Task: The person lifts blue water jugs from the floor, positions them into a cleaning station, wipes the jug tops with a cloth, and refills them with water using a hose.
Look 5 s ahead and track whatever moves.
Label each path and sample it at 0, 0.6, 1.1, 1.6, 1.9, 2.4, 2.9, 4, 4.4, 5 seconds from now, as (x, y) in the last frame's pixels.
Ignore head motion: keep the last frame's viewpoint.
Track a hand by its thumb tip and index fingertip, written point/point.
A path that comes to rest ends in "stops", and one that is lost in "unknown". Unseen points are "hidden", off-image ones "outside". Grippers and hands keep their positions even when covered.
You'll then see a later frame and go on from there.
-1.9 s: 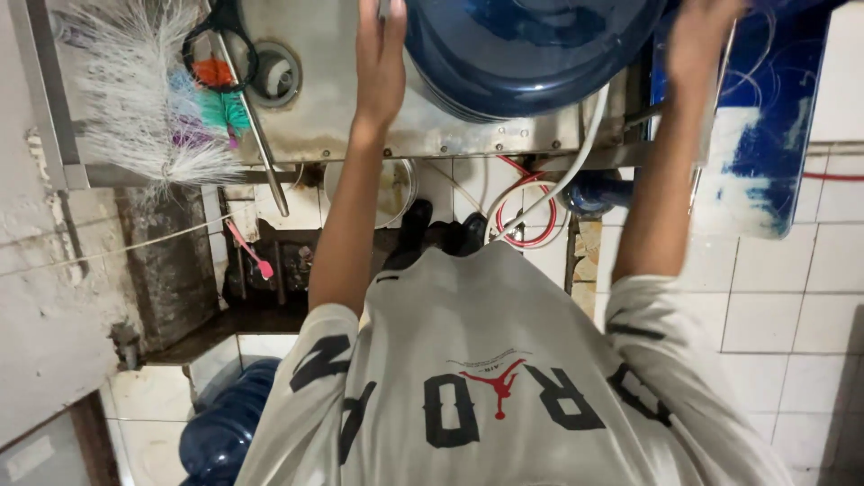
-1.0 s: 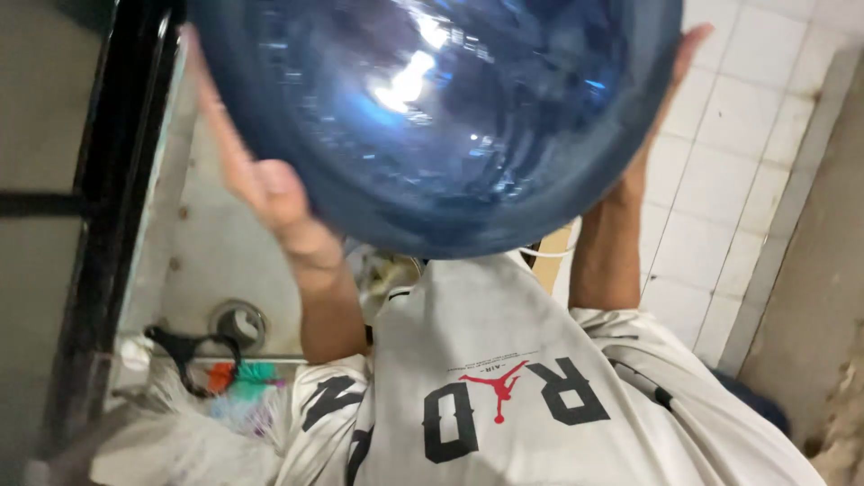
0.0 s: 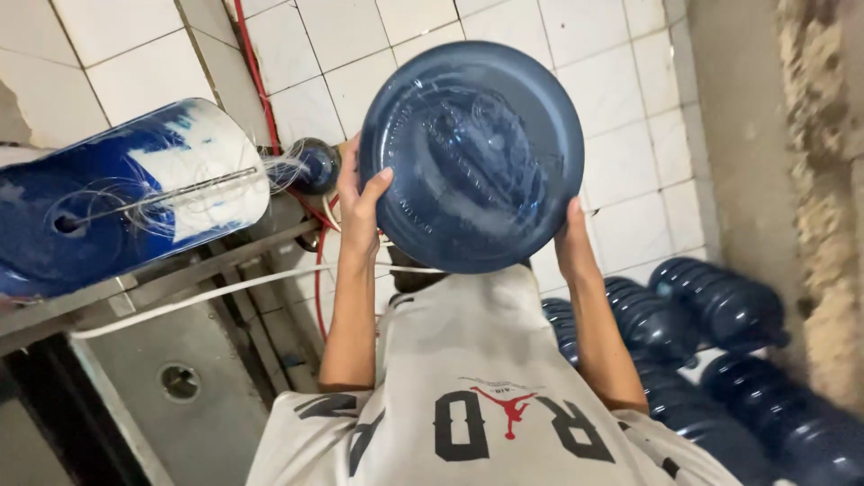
blue water jug: (470, 157) outside outside outside outside hidden outside outside outside hidden
left hand: (390, 167)/(374, 122) outside outside outside outside unknown
right hand: (580, 199)/(557, 178) (661, 29)/(614, 29) outside outside outside unknown

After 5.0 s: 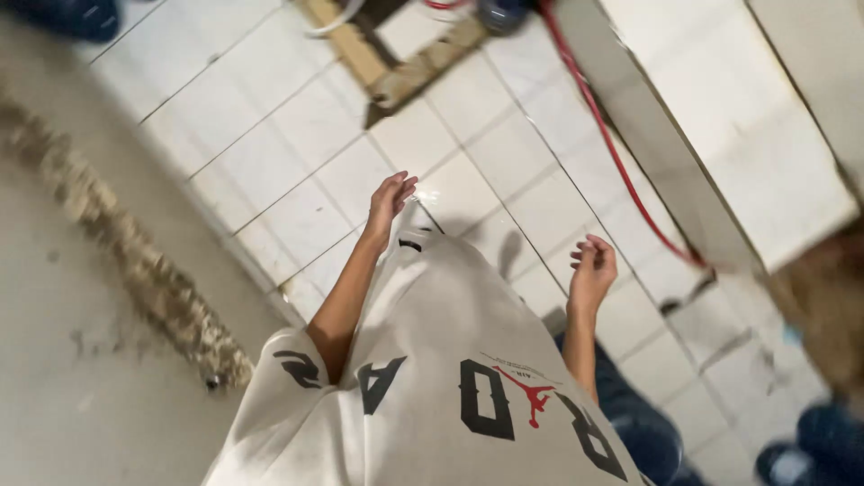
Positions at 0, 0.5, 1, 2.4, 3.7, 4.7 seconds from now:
left hand: (398, 178)/(407, 174) (251, 143)/(270, 137) (128, 104)/(146, 104) outside outside outside
right hand: (589, 241)/(587, 235) (421, 118)/(420, 117) outside outside outside outside

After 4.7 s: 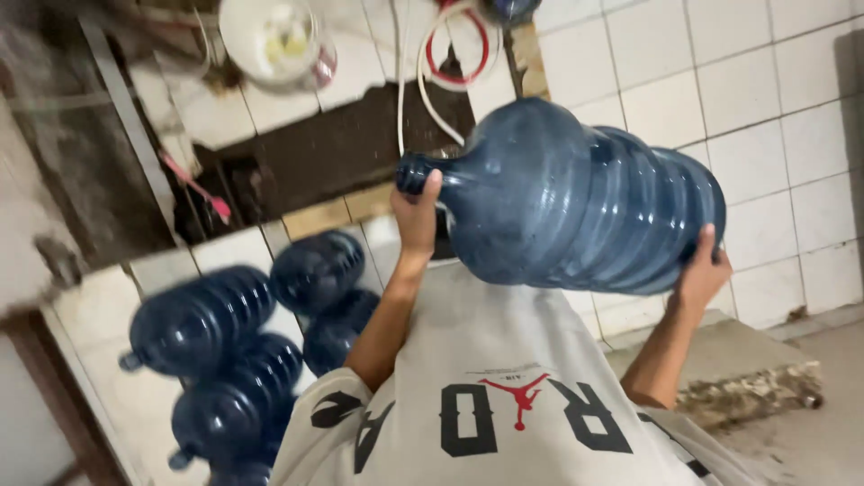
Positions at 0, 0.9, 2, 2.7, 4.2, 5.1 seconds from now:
blue water jug: (581, 203) (645, 62) outside outside outside outside
left hand: (436, 174)/(431, 172) outside outside outside outside outside
right hand: (712, 226)/(692, 245) (712, 152)/(687, 180) outside/(662, 26) outside outside outside

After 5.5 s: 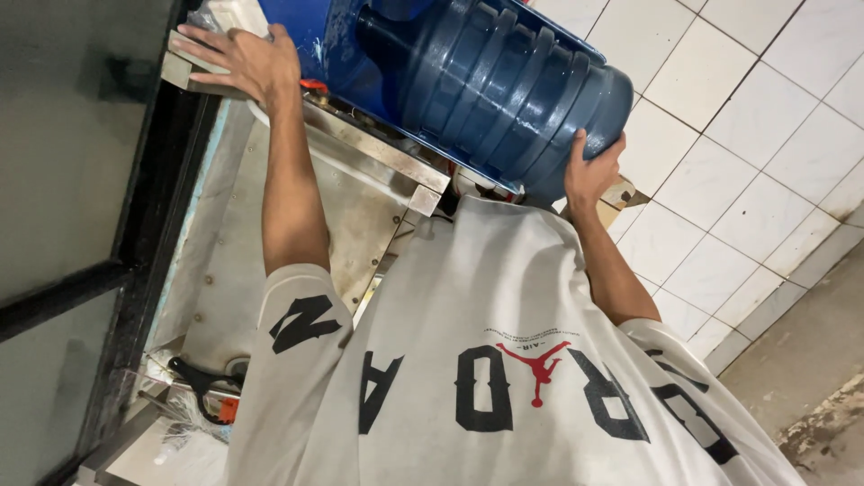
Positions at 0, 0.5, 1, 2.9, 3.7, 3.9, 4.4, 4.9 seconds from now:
blue water jug: (506, 94) (509, 98) (521, 98) (635, 141) (251, 270) (243, 263) (255, 227) (241, 283)
left hand: (271, 25)/(245, 45) (270, 25)/(253, 47) (201, 21)/(187, 27) (484, 300)/(481, 248) (293, 264)/(303, 243) (294, 255)/(302, 233) (315, 251)/(316, 238) (276, 355)/(274, 336)
right hand: (581, 131)/(622, 129) (574, 138)/(618, 135) (597, 129)/(619, 143) outside (281, 385)/(174, 391) (253, 379)/(136, 400) (277, 338)/(206, 329) (320, 268)/(256, 312)

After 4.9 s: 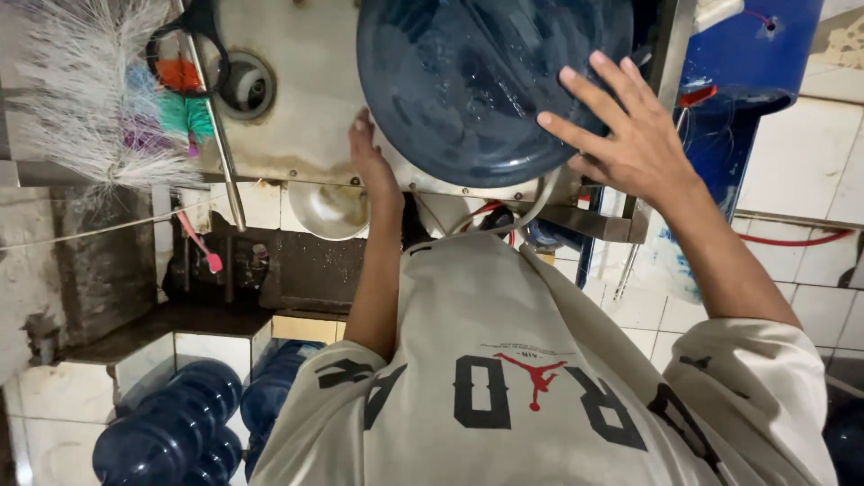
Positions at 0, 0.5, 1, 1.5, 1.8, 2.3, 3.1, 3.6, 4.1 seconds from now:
blue water jug: (493, 74) (493, 82) (499, 80) (499, 83) (498, 95) (502, 84) (506, 74) (493, 74) (500, 69)
red valve handle: (697, 96) (697, 96) (685, 103) (673, 116) (674, 118) (681, 113) (705, 95) (691, 96) (691, 96)
left hand: (364, 129)/(366, 115) (452, 133)/(360, 100) (417, 78)/(367, 9) (459, 135)/(368, 103) (400, 76)/(325, 32) (426, 82)/(351, 16) (450, 120)/(365, 51) (450, 125)/(351, 54) (444, 143)/(342, 45)
right hand: (571, 166)/(538, 119) (715, 55)/(729, 58) (698, 92)/(682, 104) (686, 105)/(670, 114) (686, 106)/(669, 116) (688, 105)/(678, 110) (696, 89)/(700, 86) (552, 63)/(560, 47) (598, 118)/(591, 124)

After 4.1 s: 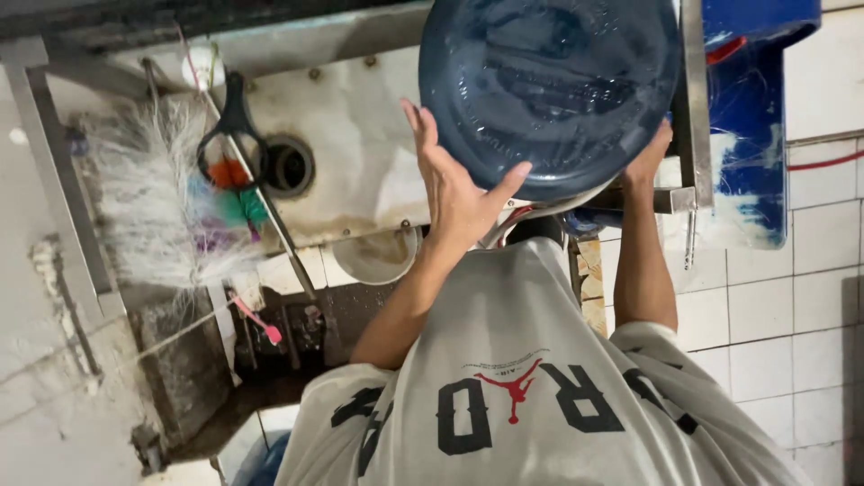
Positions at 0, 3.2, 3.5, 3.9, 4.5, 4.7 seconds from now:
blue water jug: (547, 84) (522, 202) (512, 169) (522, 133) (545, 112) (545, 112)
white hose: (560, 207) (596, 287) (613, 274) (784, 302) (634, 187) (607, 170)
left hand: (526, 167)/(419, 109) (445, 106)/(436, 97) (408, 99)/(418, 75) (424, 136)/(429, 122) (373, 208)/(380, 204) (342, 253)/(351, 248)
right hand: (642, 99)/(634, 106) (632, 371)/(611, 378) (657, 373)/(633, 385) (752, 392)/(704, 401) (676, 88)/(665, 75) (639, 54)/(632, 45)

